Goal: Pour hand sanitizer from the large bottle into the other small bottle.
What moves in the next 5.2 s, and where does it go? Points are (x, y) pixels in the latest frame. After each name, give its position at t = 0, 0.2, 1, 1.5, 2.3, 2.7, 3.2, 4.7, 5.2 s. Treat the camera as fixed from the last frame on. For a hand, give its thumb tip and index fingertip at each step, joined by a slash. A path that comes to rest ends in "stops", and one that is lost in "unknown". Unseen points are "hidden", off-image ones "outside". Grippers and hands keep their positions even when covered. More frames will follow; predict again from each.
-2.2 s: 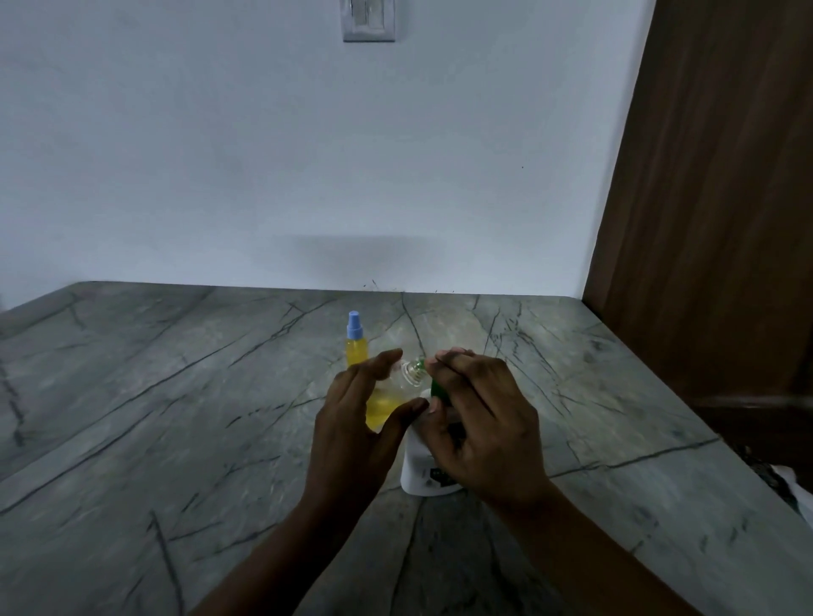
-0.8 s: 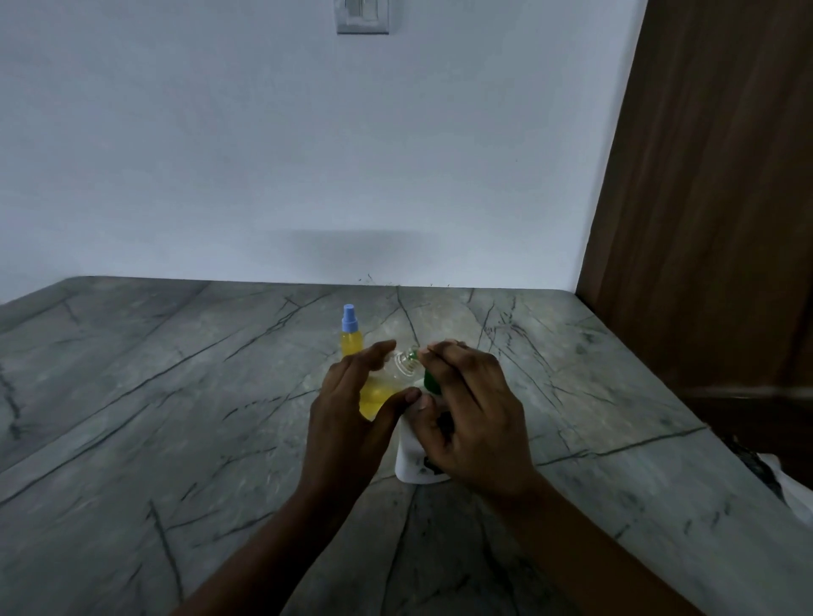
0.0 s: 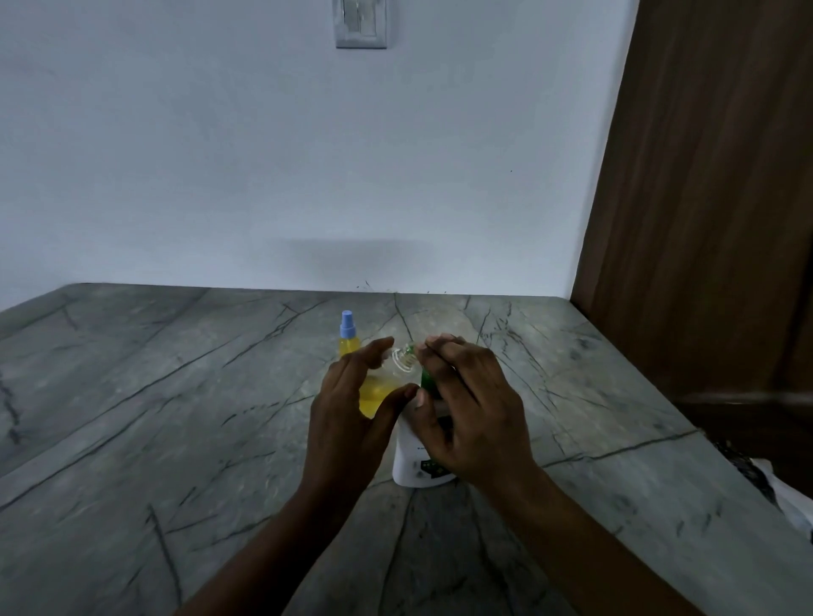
right hand: (421, 376)/(425, 337) (421, 377)/(424, 345) (432, 364)/(427, 337) (422, 375)/(422, 348) (427, 367)/(424, 331) (421, 376)/(425, 346) (424, 375)/(426, 340) (424, 367)/(422, 339) (413, 377)/(422, 339)

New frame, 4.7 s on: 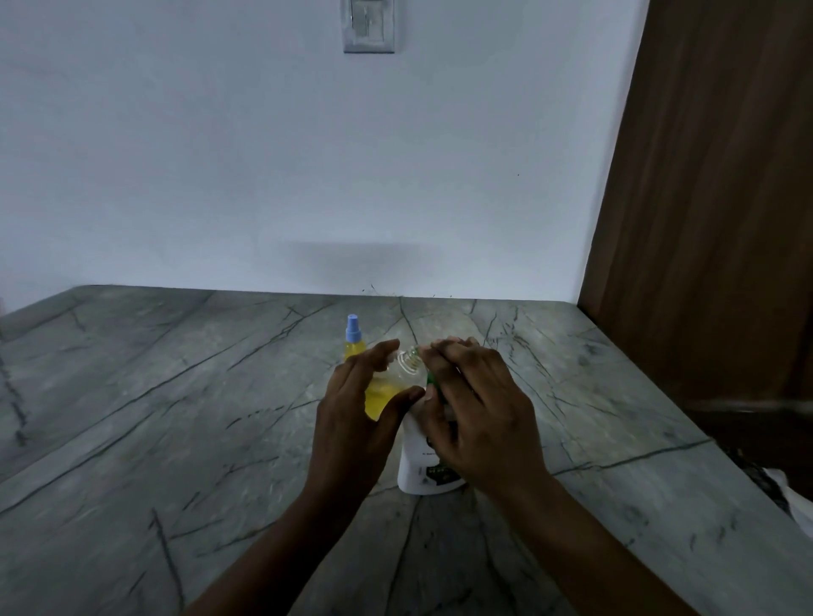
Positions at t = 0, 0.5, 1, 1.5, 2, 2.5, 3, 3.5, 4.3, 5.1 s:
right hand: (431, 373)/(429, 344) (420, 382)/(429, 344) (423, 386)/(429, 346) (425, 380)/(430, 340) (422, 388)/(427, 352) (427, 382)/(431, 343) (420, 384)/(428, 343) (422, 390)/(427, 352) (423, 372)/(427, 346) (427, 377)/(429, 343)

